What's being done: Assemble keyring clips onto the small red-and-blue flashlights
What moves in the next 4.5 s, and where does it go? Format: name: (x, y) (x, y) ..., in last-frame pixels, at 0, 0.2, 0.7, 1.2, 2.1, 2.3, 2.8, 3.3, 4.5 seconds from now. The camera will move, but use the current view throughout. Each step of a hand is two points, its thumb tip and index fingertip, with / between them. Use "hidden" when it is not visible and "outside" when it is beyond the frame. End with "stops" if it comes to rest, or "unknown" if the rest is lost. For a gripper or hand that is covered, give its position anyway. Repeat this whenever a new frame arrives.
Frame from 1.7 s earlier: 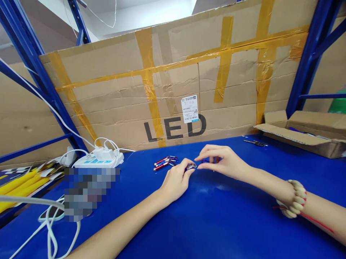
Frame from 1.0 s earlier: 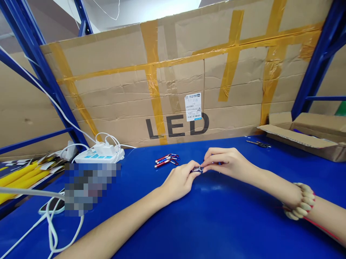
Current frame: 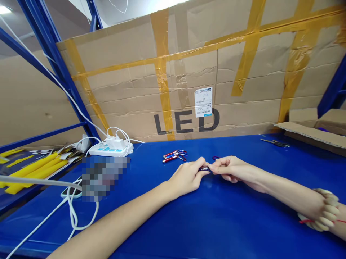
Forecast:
left hand: (207, 171)/(207, 172) (208, 170)/(208, 168) (207, 167)/(212, 168) (206, 165)/(208, 168) (206, 166)/(210, 166) (207, 166)/(210, 167) (207, 166)/(210, 167) (208, 172)/(211, 170) (207, 168)/(216, 158)
right hand: (207, 171)/(215, 174) (207, 168)/(215, 172) (207, 164)/(214, 170) (212, 165)/(209, 162) (214, 161)/(209, 161) (214, 162)/(209, 162) (214, 164)/(210, 165) (212, 168)/(215, 168) (209, 165)/(216, 177)

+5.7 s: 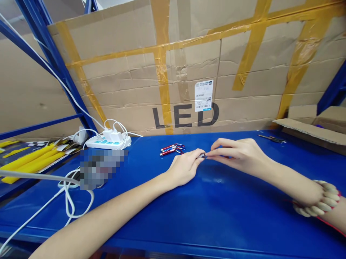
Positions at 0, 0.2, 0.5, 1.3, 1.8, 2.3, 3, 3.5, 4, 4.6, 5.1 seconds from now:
small red-and-blue flashlight: (202, 155) (203, 157) (205, 160) (204, 160) (203, 159) (200, 157) (199, 156) (193, 151) (193, 154) stops
keyring clip with red-blue loop: hidden hidden hidden hidden hidden hidden hidden (214, 153) (207, 163) (206, 160) (205, 164)
left hand: (202, 158)/(206, 158) (204, 158)/(207, 160) (205, 161)/(209, 163) (204, 162)/(210, 158) (202, 160)/(210, 157) (204, 158)/(207, 156) (205, 157)/(205, 161) (201, 151)/(196, 158) (202, 156)/(195, 159) (198, 159)/(197, 160) (200, 160)/(199, 161)
right hand: (212, 155)/(208, 156) (213, 156)/(210, 156) (213, 155)/(213, 160) (208, 159)/(211, 161) (205, 159)/(207, 162) (206, 156)/(207, 159) (206, 150)/(207, 156) (221, 154)/(216, 156) (207, 165)/(204, 165) (204, 163)/(198, 156) (204, 166)/(199, 164)

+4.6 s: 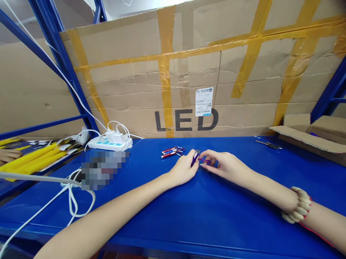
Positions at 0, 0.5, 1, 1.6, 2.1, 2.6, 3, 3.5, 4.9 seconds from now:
keyring clip with red-blue loop: (206, 163) (205, 166) (205, 168) (206, 167) (203, 159) (205, 151) (203, 152) (201, 153) (197, 158)
left hand: (199, 161)/(197, 162) (200, 162)/(199, 163) (203, 162)/(199, 165) (203, 162)/(199, 164) (202, 155)/(198, 162) (205, 163)/(204, 162) (203, 162)/(202, 157) (200, 159)/(196, 159) (189, 159)/(189, 158)
right hand: (204, 165)/(199, 159) (204, 168)/(199, 166) (202, 172)/(202, 173) (202, 171)/(201, 175) (205, 161)/(206, 166) (208, 155)/(204, 155) (206, 157)/(203, 158) (205, 160)/(198, 157) (200, 165)/(200, 173)

